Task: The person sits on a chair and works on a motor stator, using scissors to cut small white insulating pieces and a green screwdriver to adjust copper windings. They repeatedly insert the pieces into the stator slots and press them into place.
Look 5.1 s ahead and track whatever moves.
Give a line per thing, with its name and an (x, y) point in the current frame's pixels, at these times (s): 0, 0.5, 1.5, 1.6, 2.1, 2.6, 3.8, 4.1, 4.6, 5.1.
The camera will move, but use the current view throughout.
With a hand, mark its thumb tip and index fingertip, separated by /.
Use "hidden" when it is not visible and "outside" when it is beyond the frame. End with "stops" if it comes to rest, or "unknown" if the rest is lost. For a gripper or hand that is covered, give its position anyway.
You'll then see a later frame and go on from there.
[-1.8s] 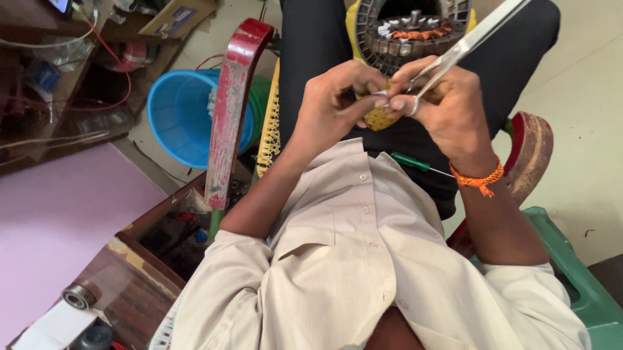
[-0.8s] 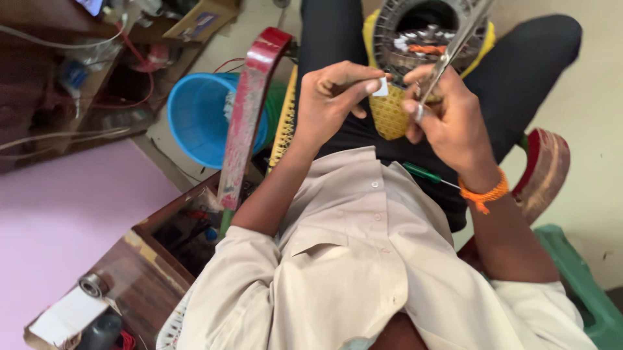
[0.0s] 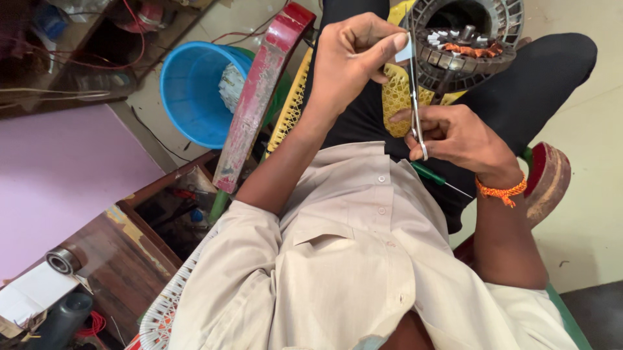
steel scissors: (414, 95) (419, 94) (427, 86) (446, 74) (446, 68) (422, 90) (483, 58) (480, 60) (556, 83) (539, 79)
small white insulating piece: (403, 49) (408, 49) (401, 31) (396, 13) (413, 32) (416, 39) (408, 20) (399, 17) (441, 87) (442, 99)
left hand: (400, 38)/(402, 40) (405, 37)/(407, 40) (392, 21)/(399, 21) (381, 16)/(388, 13) (399, 32)/(411, 14) (408, 32)/(414, 29) (392, 28)/(399, 28) (387, 25)/outside (427, 87)/(429, 82) (431, 101)/(441, 87)
right hand: (415, 148)/(396, 120) (415, 156)/(397, 122) (424, 142)/(411, 115) (422, 138)/(415, 100) (419, 131)/(418, 89) (414, 148)/(400, 115) (427, 124)/(437, 80) (432, 120)/(436, 83) (457, 106)/(478, 71) (448, 99)/(468, 91)

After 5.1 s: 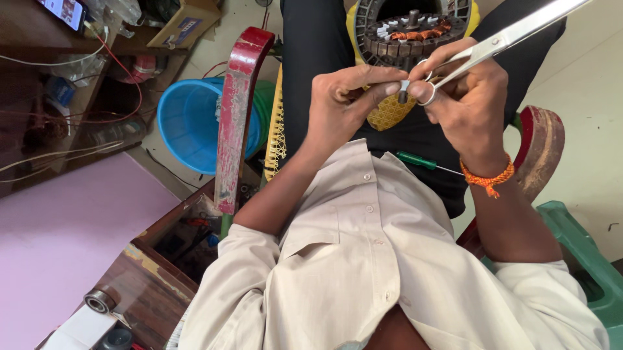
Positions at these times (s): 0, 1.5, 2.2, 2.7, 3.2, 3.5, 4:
steel scissors: (494, 44) (394, 71) outside outside hidden hidden hidden
small white insulating piece: (404, 86) (375, 28) outside outside outside (325, 22) (395, 139)
left hand: (394, 89)/(400, 74) (364, 22)/(372, 19) outside outside outside (316, 25)/(311, 12) (391, 137)/(393, 136)
right hand: (409, 84)/(429, 71) (404, 130)/(383, 104) (459, 40)/outside outside outside (321, 25)/(321, 12) (401, 137)/(409, 132)

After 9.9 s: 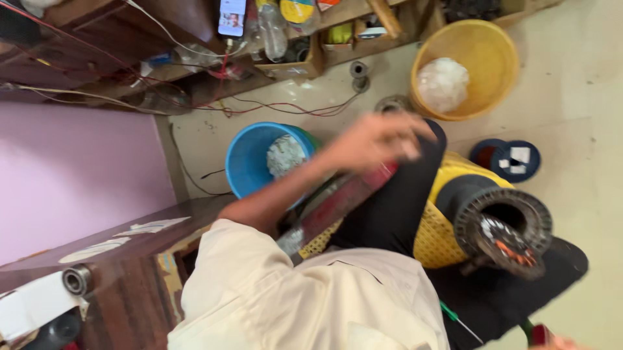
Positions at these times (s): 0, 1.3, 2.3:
left hand: (407, 154)/(420, 138) (434, 285)/(436, 282) (436, 282)/(440, 280)
right hand: (591, 333)/(592, 337) (449, 296)/(461, 298) (440, 284)/(440, 280)

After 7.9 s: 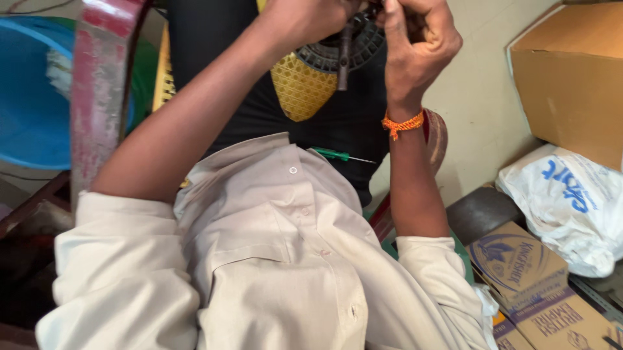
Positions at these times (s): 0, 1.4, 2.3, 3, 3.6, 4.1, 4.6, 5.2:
small white insulating piece: hidden hidden (354, 11) hidden hidden (339, 27) (341, 34) hidden
motor stator with copper windings and shaft: (358, 10) (336, 24) outside outside (330, 49) (338, 17) (342, 19) (341, 26)
right hand: (392, 2)/(398, 5) (368, 27)/(367, 29) (363, 11)/(363, 9) (363, 11)/(353, 1) (340, 66)/(352, 39) (344, 43)/(361, 20) (339, 38)/(355, 5) (337, 40)/(356, 10)

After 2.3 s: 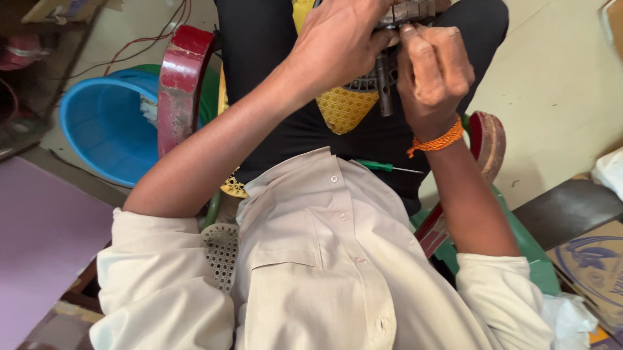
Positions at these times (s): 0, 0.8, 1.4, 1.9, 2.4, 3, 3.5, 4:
small white insulating piece: (397, 29) hidden hidden (383, 45) (384, 56) hidden hidden hidden
motor stator with copper windings and shaft: (394, 14) (389, 6) (374, 70) (381, 36) (384, 41) (383, 48) (381, 58) (375, 60)
right hand: (407, 28)/(406, 30) (407, 27)/(395, 22) (386, 84)/(397, 57) (388, 64)/(405, 37) (381, 63)/(397, 27) (380, 66)/(398, 32) (389, 69)/(404, 34) (384, 80)/(399, 48)

